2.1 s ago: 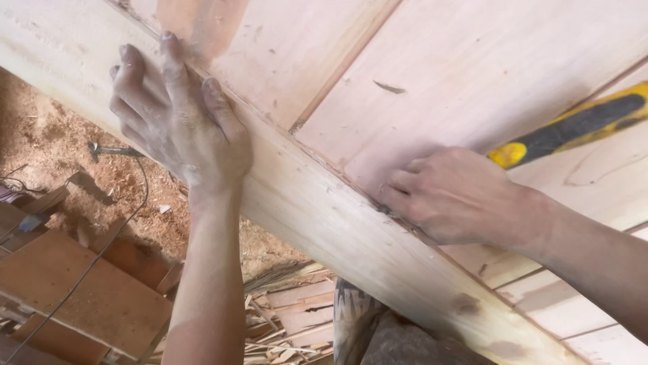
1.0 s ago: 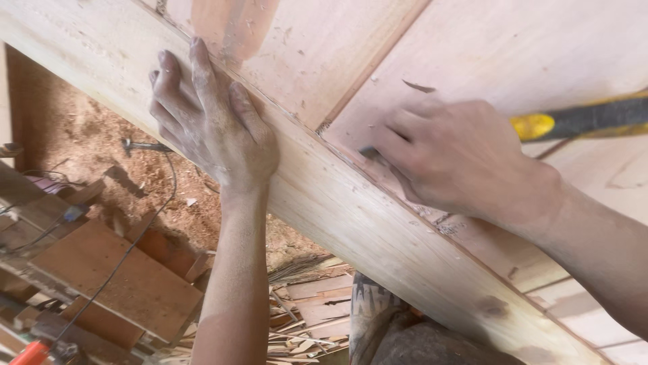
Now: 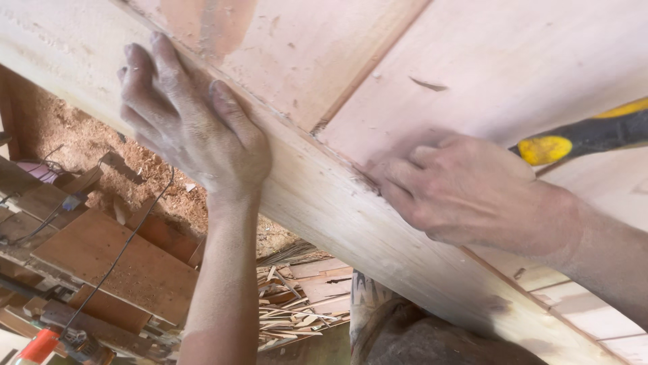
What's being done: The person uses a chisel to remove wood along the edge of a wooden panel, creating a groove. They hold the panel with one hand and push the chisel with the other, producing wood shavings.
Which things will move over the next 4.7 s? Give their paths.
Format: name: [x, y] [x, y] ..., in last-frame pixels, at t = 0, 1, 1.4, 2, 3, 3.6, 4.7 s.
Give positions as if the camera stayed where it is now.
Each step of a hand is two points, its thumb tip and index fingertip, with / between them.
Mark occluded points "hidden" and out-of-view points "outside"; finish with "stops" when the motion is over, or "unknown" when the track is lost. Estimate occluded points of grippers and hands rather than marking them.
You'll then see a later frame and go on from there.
chisel with yellow and black handle: [544, 150] [533, 307] [447, 275] [396, 243] [373, 224] [342, 187] [326, 160]
left hand: [201, 88]/[155, 50] [327, 165]/[325, 169] [306, 173]/[283, 127] [368, 236]/[310, 182] [369, 225]/[318, 183] [362, 225]/[320, 183] [358, 223]/[326, 184]
right hand: [418, 195]/[410, 176] [536, 305]/[508, 272] [470, 310]/[457, 266] [453, 291]/[418, 235] [438, 275]/[397, 219] [397, 231]/[361, 184] [384, 194]/[335, 143]

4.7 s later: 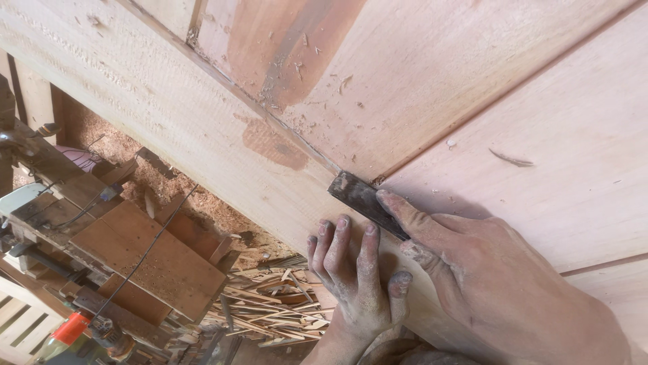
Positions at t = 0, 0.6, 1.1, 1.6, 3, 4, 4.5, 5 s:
chisel with yellow and black handle: [373, 207] [364, 169] [348, 186] [437, 176] outside outside [624, 246] outside
left hand: [401, 275]/[368, 227] [391, 256]/[357, 211] [336, 201]/[274, 155] [340, 197]/[286, 154] [330, 175]/[286, 153] [337, 170]/[299, 154] [325, 170]/[290, 151] [356, 195]/[367, 198]
right hand: [434, 251]/[384, 191] [381, 204]/[354, 147] [389, 228]/[354, 161] [453, 219]/[436, 220] [501, 257]/[519, 239] [513, 273]/[512, 257] [454, 232]/[465, 230] outside/[607, 354]

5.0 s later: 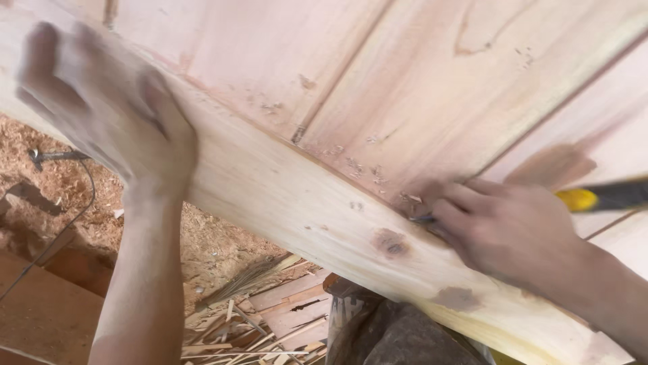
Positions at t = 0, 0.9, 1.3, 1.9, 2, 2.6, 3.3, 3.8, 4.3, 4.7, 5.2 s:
chisel with yellow and black handle: [575, 200] [572, 280] [426, 254] [428, 266] [428, 265] [413, 256] [424, 243] [403, 241] [356, 211] [308, 174] [441, 128]
left hand: [139, 72]/[106, 32] [343, 196]/[331, 175] [400, 252]/[371, 237] [417, 259]/[376, 247] [413, 258]/[376, 247] [411, 255]/[375, 246] [389, 244]/[374, 236] [330, 216]/[316, 211] [335, 214]/[320, 207] [336, 213]/[318, 206] [281, 141]/[276, 146]
right hand: [451, 223]/[451, 211] [576, 302]/[543, 273] [472, 287]/[443, 243] [476, 296]/[440, 248] [470, 294]/[440, 247] [450, 287]/[426, 238] [462, 271]/[438, 232] [440, 272]/[415, 226] [402, 240]/[375, 198] [346, 200]/[327, 161] [455, 124]/[414, 139]

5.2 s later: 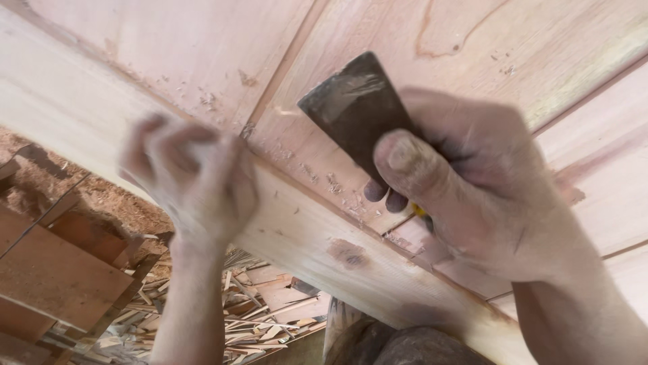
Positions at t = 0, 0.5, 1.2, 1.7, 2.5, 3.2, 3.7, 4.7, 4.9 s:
chisel with yellow and black handle: [380, 152] [428, 108] [534, 227] [471, 163] [518, 186] [573, 248] [603, 356] [515, 314] [493, 310]
left hand: [241, 137]/[235, 141] [179, 118]/[160, 104] [167, 121]/[154, 103] [172, 126]/[152, 106] [164, 120]/[149, 100] [164, 124]/[137, 95] [418, 264]/[417, 257] [380, 240]/[356, 221] [408, 271]/[378, 243]
right hand: [383, 154]/[358, 157] [284, 137]/[300, 132] [422, 225]/[420, 221] [346, 184]/[362, 186] [400, 227]/[412, 213] [469, 243]/[443, 237] [592, 329]/[583, 326] [528, 350]/[512, 288] [527, 355]/[508, 301]

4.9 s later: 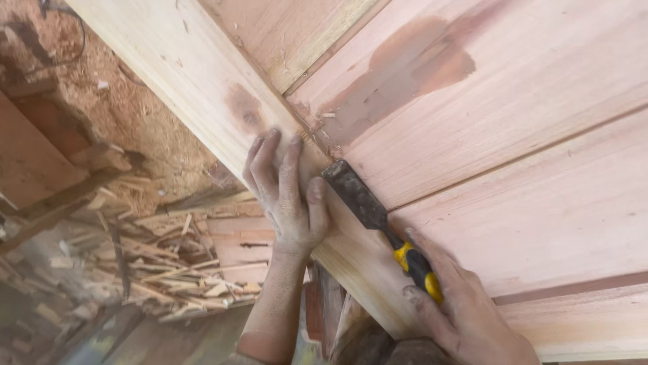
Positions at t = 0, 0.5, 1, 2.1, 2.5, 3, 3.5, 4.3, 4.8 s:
chisel with yellow and black handle: [398, 246] [394, 247] [394, 247] [398, 234] [402, 229] [393, 239] [375, 231] [379, 221] [383, 225]
left hand: [317, 171]/[294, 131] [331, 183]/[295, 141] [336, 189]/[299, 143] [342, 178]/[298, 136] [343, 179]/[301, 137] [342, 187]/[297, 139] [330, 186]/[291, 135] [320, 171]/[288, 131] [333, 184]/[294, 139]
right hand: [418, 299]/[413, 235] [411, 278]/[405, 233] [410, 278]/[404, 240] [414, 279]/[400, 231] [415, 262]/[415, 220] [402, 271]/[404, 228] [384, 264]/[388, 220] [391, 244]/[382, 218] [390, 250]/[391, 214]

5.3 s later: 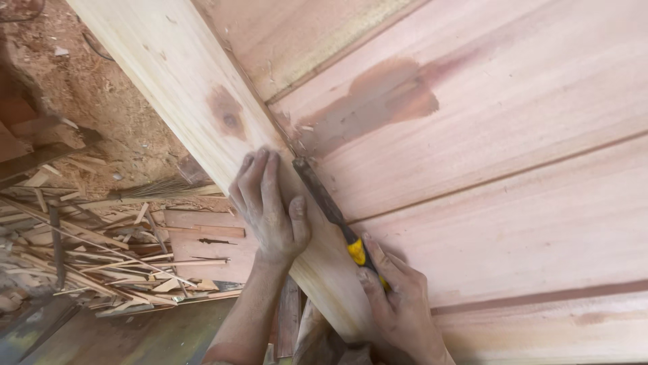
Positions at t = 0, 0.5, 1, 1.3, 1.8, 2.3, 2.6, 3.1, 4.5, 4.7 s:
chisel with yellow and black handle: [353, 243] [354, 248] [355, 248] [357, 247] [338, 230] [361, 259] [364, 255] [348, 257] [457, 199] [452, 150]
left hand: [296, 195]/[272, 153] [294, 194]/[273, 155] [299, 197]/[273, 155] [300, 198]/[274, 156] [298, 203]/[273, 159] [302, 206]/[278, 162] [302, 206]/[277, 162] [300, 210]/[273, 166] [328, 191]/[290, 154] [301, 167]/[252, 141]
right hand: [363, 271]/[368, 235] [364, 276]/[367, 239] [367, 274]/[368, 238] [368, 275]/[371, 239] [352, 264]/[354, 225] [372, 287]/[378, 252] [376, 285]/[379, 247] [361, 285]/[364, 249] [489, 232]/[487, 189] [490, 169]/[470, 126]

